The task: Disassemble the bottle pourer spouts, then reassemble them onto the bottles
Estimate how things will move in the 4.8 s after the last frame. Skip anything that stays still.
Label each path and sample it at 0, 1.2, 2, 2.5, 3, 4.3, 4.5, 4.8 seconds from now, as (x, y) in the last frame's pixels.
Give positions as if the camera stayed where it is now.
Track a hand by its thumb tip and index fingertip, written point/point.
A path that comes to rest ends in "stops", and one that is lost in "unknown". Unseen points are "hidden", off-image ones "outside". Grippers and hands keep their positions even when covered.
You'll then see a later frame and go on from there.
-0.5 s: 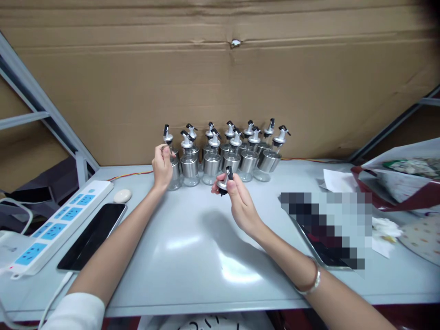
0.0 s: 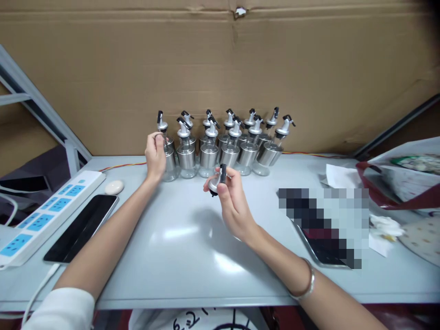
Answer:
silver pourer spout: (217, 182) (207, 202) (204, 209) (203, 200) (201, 200) (197, 194) stops
black spout lever: (223, 173) (210, 196) (219, 195) (222, 194) hidden (219, 198) (220, 197) (221, 194)
left hand: (159, 135)/(162, 135) (208, 210)/(210, 203) (210, 210)/(203, 213) (209, 204)/(202, 203) (211, 206)/(207, 195) (200, 195)/(198, 196) stops
right hand: (220, 183)/(216, 173) (201, 199)/(213, 199) (206, 189)/(207, 203) (225, 185)/(222, 191) (201, 190)/(198, 203) (218, 191)/(221, 198) (225, 202)/(224, 202) (230, 193)/(222, 193)

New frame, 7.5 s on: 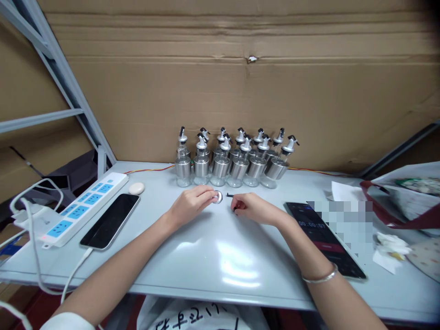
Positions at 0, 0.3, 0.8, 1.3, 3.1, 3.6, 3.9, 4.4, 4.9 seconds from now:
silver pourer spout: (217, 197) (217, 197) (217, 199) (218, 194) (231, 198) (230, 198) (228, 193) (220, 199) (213, 197)
black rubber stopper: hidden hidden hidden (224, 195) (239, 198) (238, 198) (238, 193) (225, 199) (219, 198)
right hand: (240, 212)/(232, 213) (239, 216)/(230, 212) (237, 210)/(233, 212) (222, 191)/(222, 198) (234, 198)/(236, 194) (236, 197)/(236, 194) (233, 194)/(235, 189) (222, 197)/(225, 193) (217, 201)/(220, 198)

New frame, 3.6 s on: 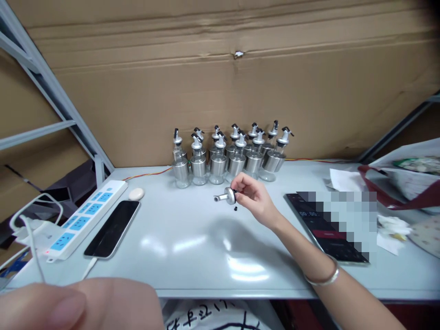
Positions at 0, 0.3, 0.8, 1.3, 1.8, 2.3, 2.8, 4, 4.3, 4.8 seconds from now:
silver pourer spout: (226, 196) (222, 193) (215, 200) (208, 198) (204, 200) (207, 198) (200, 199) (197, 194) stops
black rubber stopper: (234, 195) (233, 191) (221, 198) (216, 197) (211, 200) (215, 198) (208, 200) (209, 212) (200, 223) (200, 224)
right hand: (233, 195)/(233, 192) (229, 192)/(232, 187) (219, 196)/(222, 192) (215, 200)/(218, 197) (215, 201)/(214, 201) (213, 188)/(218, 209) (207, 202)/(216, 212) (215, 213)/(208, 212) (207, 225)/(200, 220) (217, 199)/(210, 194)

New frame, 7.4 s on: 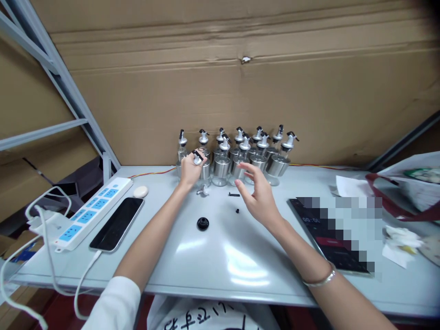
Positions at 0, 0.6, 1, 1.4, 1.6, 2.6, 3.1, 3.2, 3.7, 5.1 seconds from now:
silver pourer spout: (197, 159) (215, 186) (217, 205) (216, 204) (216, 205) (207, 195) (210, 193) stops
black spout lever: (198, 153) (221, 179) (219, 197) (218, 195) (218, 195) (238, 192) (233, 195) (233, 195) (232, 195) (229, 194)
black rubber stopper: hidden (211, 193) (215, 212) (216, 212) (216, 212) (204, 201) (205, 199) stops
left hand: (206, 158)/(204, 160) (217, 188)/(217, 186) (219, 212)/(210, 213) (217, 214)/(209, 214) (217, 216)/(209, 215) (214, 197)/(206, 194) (215, 198)/(208, 192) (216, 199)/(208, 193) (215, 199)/(207, 195) (214, 200)/(212, 194)
right hand: (238, 180)/(238, 165) (228, 196)/(231, 175) (219, 208)/(218, 191) (219, 200)/(217, 194) (219, 199)/(219, 196) (240, 184)/(238, 192) (242, 197)/(236, 200) (241, 197)/(236, 200) (238, 200)/(233, 204) (231, 197)/(230, 203)

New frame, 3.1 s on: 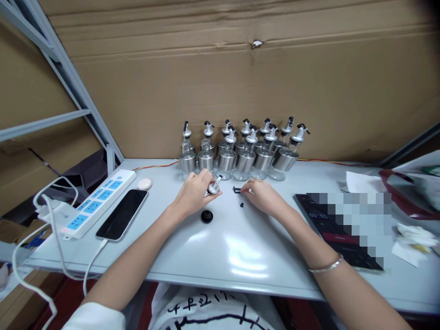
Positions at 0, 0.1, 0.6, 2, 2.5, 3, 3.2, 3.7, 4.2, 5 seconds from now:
silver pourer spout: (214, 186) (214, 186) (214, 185) (215, 185) (212, 186) (212, 184) (212, 184) (214, 180) (224, 187) (217, 189)
black rubber stopper: (210, 192) (210, 192) (210, 191) (210, 191) hidden hidden hidden hidden (230, 189) (222, 190)
left hand: (220, 191)/(212, 185) (220, 192)/(213, 186) (220, 193)/(211, 188) (219, 193)/(216, 187) (217, 191)/(214, 183) (216, 189)/(214, 181) (216, 190)/(213, 182) (220, 187)/(216, 178) (230, 196)/(225, 187) (216, 179)/(206, 192)
right hand: (247, 191)/(240, 194) (246, 191)/(240, 194) (242, 194)/(237, 198) (236, 191)/(235, 197) (246, 195)/(245, 199) (252, 206)/(241, 205) (247, 209)/(238, 206) (243, 197)/(235, 197) (230, 183)/(234, 191) (222, 195)/(226, 199)

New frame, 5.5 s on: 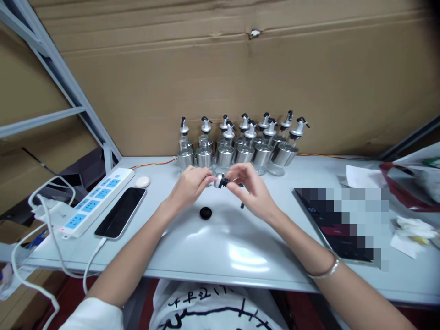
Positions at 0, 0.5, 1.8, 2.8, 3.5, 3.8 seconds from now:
silver pourer spout: (217, 181) (217, 181) (207, 194) stops
black rubber stopper: (224, 182) (223, 183) (217, 213) stops
steel-sleeved glass bottle with spout: (224, 156) (224, 156) (224, 156) (239, 165) (243, 183) (251, 199)
left hand: (216, 178)/(211, 183) (216, 176)/(210, 181) (221, 160)/(220, 140) (232, 126)/(224, 114) (262, 162)/(247, 164) (262, 146)/(250, 152)
right hand: (226, 182)/(227, 177) (225, 180)/(229, 186) (232, 194)/(219, 192) (228, 184)/(243, 155) (239, 205)/(231, 179) (269, 218)/(224, 198)

